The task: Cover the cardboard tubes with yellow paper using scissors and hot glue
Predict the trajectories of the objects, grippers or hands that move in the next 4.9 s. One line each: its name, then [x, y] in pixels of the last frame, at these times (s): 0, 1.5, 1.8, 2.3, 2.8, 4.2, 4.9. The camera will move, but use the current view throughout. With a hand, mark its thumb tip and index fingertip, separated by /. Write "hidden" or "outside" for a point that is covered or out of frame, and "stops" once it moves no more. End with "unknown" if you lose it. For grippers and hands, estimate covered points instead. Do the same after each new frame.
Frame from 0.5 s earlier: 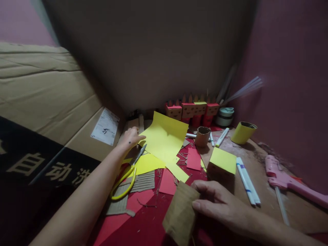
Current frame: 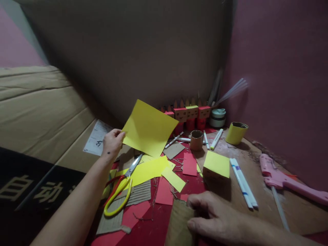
large yellow paper sheet: [149, 128] [139, 141] [141, 143] [142, 143] [143, 144] [149, 149] [149, 151]
left hand: [125, 131]/[124, 131] [117, 155]/[116, 155] [120, 156]/[118, 155] [122, 157]/[119, 155] [122, 157]/[119, 156] [127, 158]/[123, 156] [125, 158]/[122, 158]
right hand: [193, 230]/[199, 225] [191, 229]/[191, 237] [191, 229]/[199, 237] [192, 231]/[192, 238] [192, 231]/[198, 236] [193, 231]/[198, 236] [188, 220]/[180, 229]

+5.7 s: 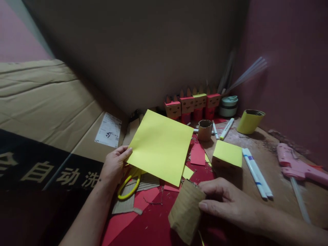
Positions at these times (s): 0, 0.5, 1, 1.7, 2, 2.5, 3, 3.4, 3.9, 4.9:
long brown cardboard tube: [187, 210] [185, 197] [185, 192] [187, 185] [189, 172] [193, 165] [187, 186] [185, 177] stops
large yellow paper sheet: [161, 146] [159, 143] [158, 141] [152, 158] [157, 152] [149, 191] [152, 227] [165, 219] [166, 219] [170, 217]
left hand: [136, 149]/[134, 148] [135, 148]/[134, 147] [134, 148]/[132, 146] [124, 153]/[123, 151] [129, 152]/[128, 151] [127, 160]/[126, 160] [138, 171]/[139, 171] [143, 171]/[144, 171] [144, 173]/[144, 172] [144, 176]/[146, 170]
right hand: [199, 208]/[188, 213] [197, 197]/[188, 201] [198, 193]/[185, 192] [203, 188]/[190, 181] [202, 178]/[191, 172] [206, 173]/[195, 164] [203, 191]/[189, 183] [200, 186]/[189, 178] [200, 187]/[190, 180] [199, 192]/[188, 179]

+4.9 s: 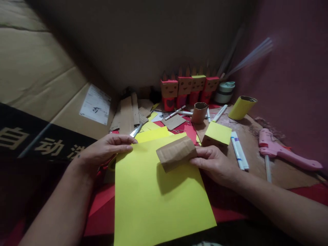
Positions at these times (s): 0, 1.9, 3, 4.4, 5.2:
long brown cardboard tube: [176, 153] [186, 138] [176, 157] [177, 163] [176, 156]
large yellow paper sheet: [159, 183] hidden [156, 149] stops
right hand: [188, 163]/[179, 153] [194, 150]/[189, 141] [187, 163]/[180, 161] [190, 163]/[178, 161] [183, 161]/[187, 164]

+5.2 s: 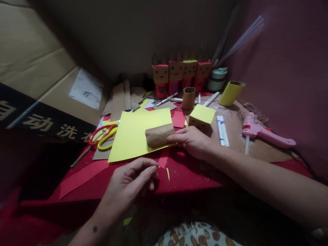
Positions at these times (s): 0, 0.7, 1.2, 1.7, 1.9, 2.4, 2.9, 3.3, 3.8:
long brown cardboard tube: [160, 135] [160, 134] [155, 130] [158, 137] [159, 137] [158, 138] [159, 136] [161, 137] [163, 136]
large yellow paper sheet: [143, 133] [143, 133] [148, 123] [152, 120] [152, 121] stops
left hand: [152, 162]/[152, 163] [154, 145]/[158, 143] [151, 142]/[155, 140] [154, 149]/[158, 146] [152, 151]/[156, 148] [151, 149]/[155, 148] [151, 148]/[152, 146] [150, 146]/[145, 129] [152, 147]/[155, 136]
right hand: [166, 139]/[169, 142] [167, 137]/[166, 137] [171, 125]/[164, 135] [171, 141]/[160, 128] [171, 143]/[161, 130] [170, 140]/[160, 130] [168, 141]/[158, 128] stops

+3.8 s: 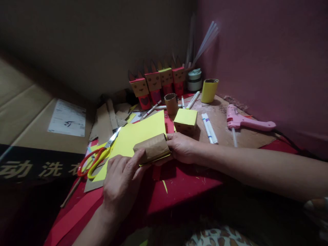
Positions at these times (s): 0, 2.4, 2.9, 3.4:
long brown cardboard tube: [152, 149] [165, 138] [174, 109] [169, 116]
large yellow paper sheet: [138, 138] [118, 124] [132, 72] [114, 92]
scissors with red and yellow handles: [104, 153] hidden hidden [59, 163]
right hand: [160, 151]/[146, 140] [162, 138]/[152, 124] [173, 103]/[166, 89] [169, 111]/[159, 103]

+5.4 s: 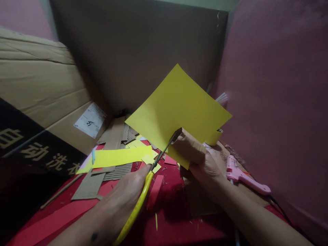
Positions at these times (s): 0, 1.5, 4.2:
large yellow paper sheet: [178, 112] [170, 119] hidden
scissors with red and yellow handles: [150, 175] [152, 176] [105, 170]

